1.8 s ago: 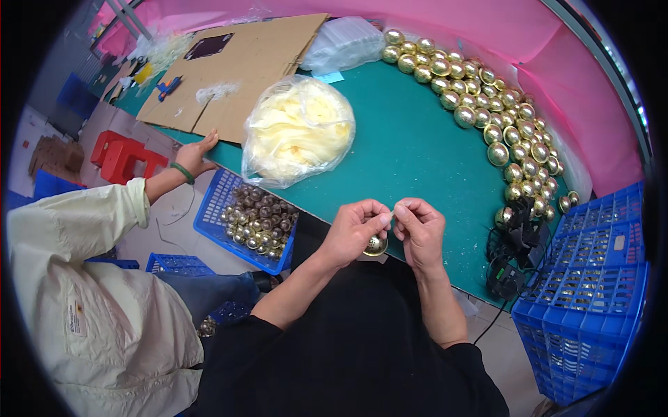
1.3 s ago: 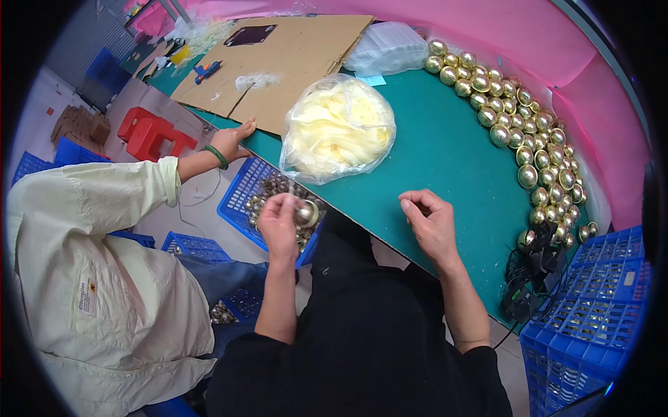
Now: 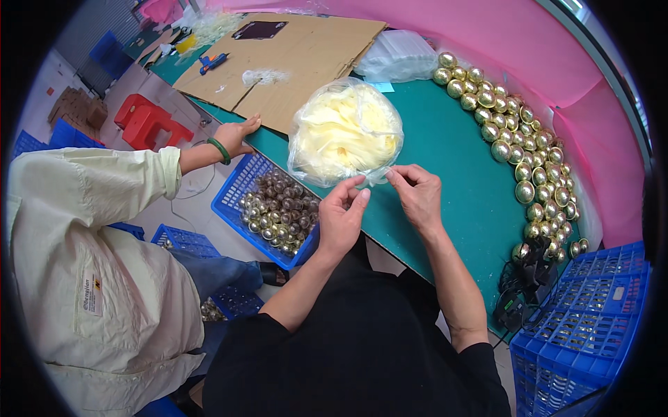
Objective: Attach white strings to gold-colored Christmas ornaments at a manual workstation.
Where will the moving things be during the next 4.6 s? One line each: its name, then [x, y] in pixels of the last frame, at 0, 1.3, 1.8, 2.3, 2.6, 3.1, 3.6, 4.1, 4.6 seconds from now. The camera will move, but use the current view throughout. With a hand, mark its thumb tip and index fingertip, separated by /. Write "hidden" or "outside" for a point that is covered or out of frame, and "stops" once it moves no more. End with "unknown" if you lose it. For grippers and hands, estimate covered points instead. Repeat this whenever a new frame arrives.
sheer white ribbon string: [377, 177] [417, 206] [416, 199] [430, 213] [459, 223] [500, 245] [448, 252] [425, 210] [430, 213]
left hand: [375, 193]/[374, 177] [422, 201]/[425, 190] [418, 204]/[423, 196] [408, 212]/[412, 193] [408, 226]/[409, 199] [401, 221]/[401, 204] [378, 167]/[378, 166] [432, 212]/[433, 204] [435, 207]/[428, 220]
right hand: [399, 172]/[399, 171] [432, 200]/[432, 211] [432, 203]/[423, 205] [456, 196]/[448, 195] [516, 198]/[508, 194] [552, 219]/[547, 211] [483, 205]/[477, 206] [435, 211]/[431, 216] [442, 222]/[445, 215]

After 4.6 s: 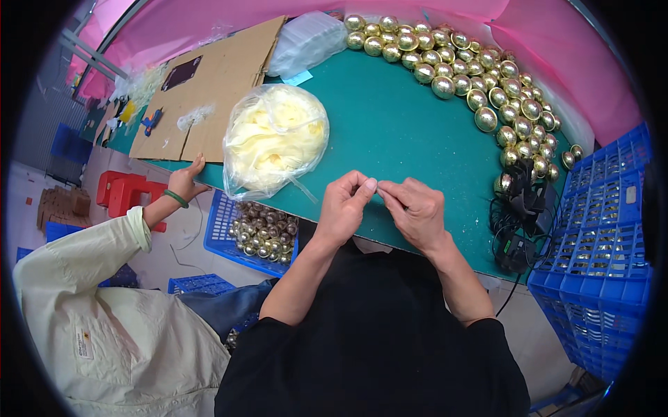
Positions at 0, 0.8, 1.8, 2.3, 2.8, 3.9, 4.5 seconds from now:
gold ball ornament: [443, 88] [443, 88] [395, 186] [400, 191] [394, 187] [381, 196] [381, 196]
sheer white ribbon string: [377, 187] [427, 203] [412, 206] [402, 183] [405, 192] [385, 178] [379, 190]
left hand: [381, 179]/[380, 194] [449, 98]/[446, 73] [408, 199]/[410, 170] [408, 191]/[411, 177] [384, 159]/[387, 160] [389, 177]/[395, 165] [385, 175]/[385, 161]
right hand: [392, 192]/[392, 183] [448, 168]/[447, 168] [419, 182]/[421, 181] [418, 184]/[417, 179] [434, 203]/[424, 192] [394, 181]/[389, 190] [391, 193]/[389, 201]

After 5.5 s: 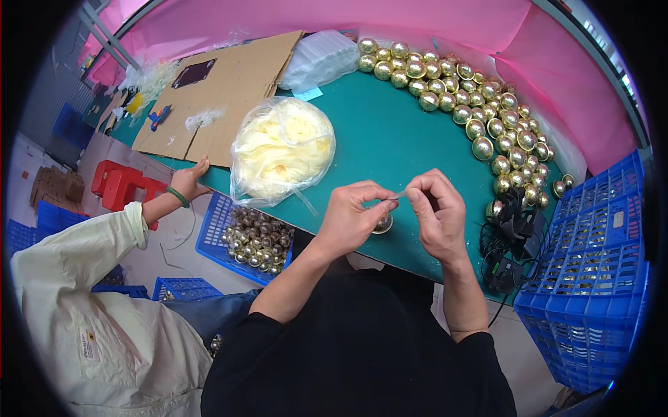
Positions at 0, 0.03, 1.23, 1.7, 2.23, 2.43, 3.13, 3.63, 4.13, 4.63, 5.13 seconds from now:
gold ball ornament: [381, 221] [380, 222] [387, 242] [378, 235] [381, 229] [380, 224] [381, 217] [378, 233] [371, 238] [351, 248] hidden
sheer white ribbon string: [399, 195] [399, 194] [395, 214] [390, 212] [389, 208] [386, 206] [386, 202] [394, 206] [383, 209] [362, 220] hidden
left hand: [401, 205]/[405, 197] [402, 203]/[405, 195] [400, 217]/[403, 216] [398, 213]/[398, 213] [396, 209]/[397, 211] [391, 203]/[398, 208] [390, 202]/[396, 201] [396, 212]/[398, 212] [389, 215]/[391, 215] [365, 228]/[366, 227] [257, 224]/[252, 218]
right hand: [418, 190]/[418, 193] [421, 191]/[420, 194] [409, 213]/[411, 213] [405, 211]/[406, 207] [401, 210]/[398, 211] [399, 204]/[396, 204] [400, 204]/[402, 202] [411, 198]/[408, 198] [392, 209]/[392, 204] [379, 206]/[377, 208] [317, 198]/[323, 193]

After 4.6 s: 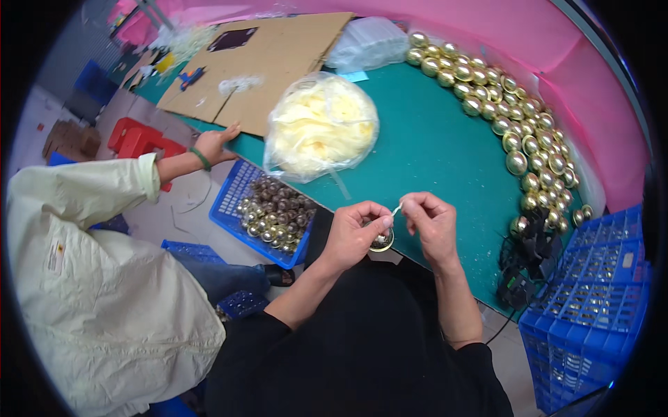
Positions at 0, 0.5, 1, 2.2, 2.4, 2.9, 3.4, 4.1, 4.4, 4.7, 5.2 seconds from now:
gold ball ornament: [472, 105] [472, 105] [472, 105] [472, 105] [472, 105] [472, 105] [468, 88] [425, 180] [421, 195] [423, 199] [425, 203]
sheer white ribbon string: [340, 186] [339, 180] [365, 212] [391, 209] [391, 205] [418, 241] [441, 236] [432, 237] [423, 245] stops
left hand: [398, 219]/[398, 218] [282, 198]/[278, 191] [370, 192]/[377, 198] [396, 204]/[395, 211] [394, 199]/[394, 211] [423, 171]/[422, 175] [481, 116]/[486, 99] [441, 196]/[442, 172] [433, 210]/[434, 183] [434, 215]/[434, 190] [433, 204]/[436, 191]
right hand: [416, 199]/[412, 201] [349, 181]/[355, 176] [393, 239]/[396, 238] [400, 212]/[400, 214] [407, 208]/[408, 206] [442, 201]/[443, 200] [472, 200]/[470, 201] [460, 198]/[459, 199] [446, 199]/[446, 198] stops

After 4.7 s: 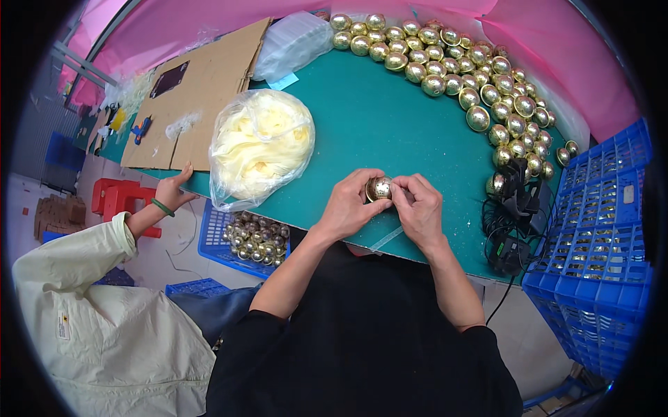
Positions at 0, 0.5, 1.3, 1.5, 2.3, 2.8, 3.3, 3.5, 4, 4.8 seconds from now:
gold ball ornament: [379, 190] [382, 194] [380, 193] [378, 193] [365, 200] [357, 212] stops
sheer white ribbon string: [388, 239] [387, 238] [386, 237] [389, 236] [379, 212] [375, 209] [356, 199] [354, 199] [354, 202] [364, 193]
left hand: [396, 203]/[389, 177] [392, 192]/[391, 177] [381, 182]/[382, 184] [373, 176]/[377, 180] [356, 171]/[364, 175] [362, 184]/[367, 179] [363, 185]/[363, 174] [361, 183]/[361, 171] [360, 185]/[358, 167] [374, 196]/[372, 167]
right hand: [404, 186]/[404, 183] [400, 186]/[398, 181] [397, 187]/[394, 180] [396, 188]/[394, 180] [386, 205]/[381, 197] [373, 190]/[372, 199] [369, 207]/[370, 215] [369, 213]/[371, 220] [368, 222]/[368, 222] [378, 192]/[377, 185]

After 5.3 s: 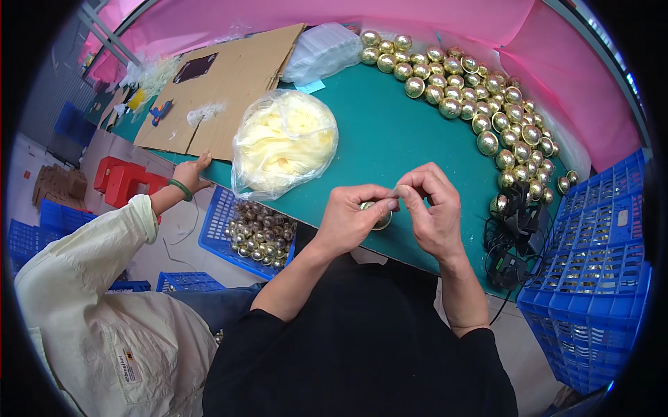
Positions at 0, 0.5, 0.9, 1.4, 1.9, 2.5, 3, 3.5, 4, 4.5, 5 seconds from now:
gold ball ornament: [377, 216] [401, 178] [458, 232] [376, 246] [384, 221] [382, 218] [383, 214] [382, 223] [373, 228] [354, 237] [245, 223]
sheer white ribbon string: [394, 195] [410, 200] [418, 222] [392, 217] [386, 204] [387, 200] [389, 200] [395, 200] [385, 202] [368, 206] [244, 210]
left hand: [398, 201]/[404, 195] [412, 209]/[422, 201] [408, 224]/[411, 215] [399, 217]/[403, 215] [392, 204]/[394, 203] [391, 199]/[399, 200] [393, 200]/[399, 198] [395, 205]/[399, 203] [390, 207]/[392, 206] [360, 217]/[363, 217] [251, 209]/[249, 206]
right hand: [409, 190]/[412, 188] [415, 213]/[401, 202] [414, 219]/[416, 212] [408, 209]/[408, 208] [400, 209]/[401, 205] [400, 201]/[399, 196] [401, 199]/[402, 197] [411, 194]/[409, 193] [396, 203]/[396, 200] [389, 207]/[388, 208] [338, 171]/[333, 166]

